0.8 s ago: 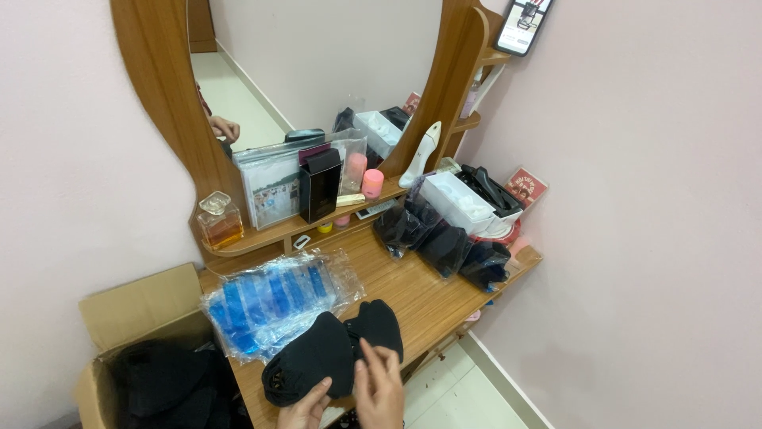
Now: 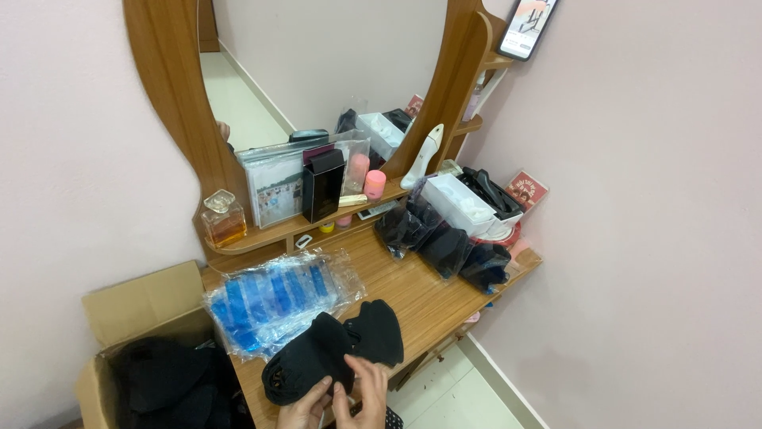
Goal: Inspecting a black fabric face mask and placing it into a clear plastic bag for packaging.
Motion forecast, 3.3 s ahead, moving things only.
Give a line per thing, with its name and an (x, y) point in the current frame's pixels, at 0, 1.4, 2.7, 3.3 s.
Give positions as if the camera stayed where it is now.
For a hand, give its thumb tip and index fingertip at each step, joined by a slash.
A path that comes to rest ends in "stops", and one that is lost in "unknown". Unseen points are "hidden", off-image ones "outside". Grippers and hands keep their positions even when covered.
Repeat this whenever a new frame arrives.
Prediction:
single black fabric mask: (332, 348) (380, 325) (375, 330) (376, 330)
left hand: (332, 378)/(322, 361) (324, 375)/(305, 360) stops
right hand: (340, 383)/(347, 354) (397, 338)/(396, 340) (389, 345)/(395, 328) (395, 342)/(397, 328)

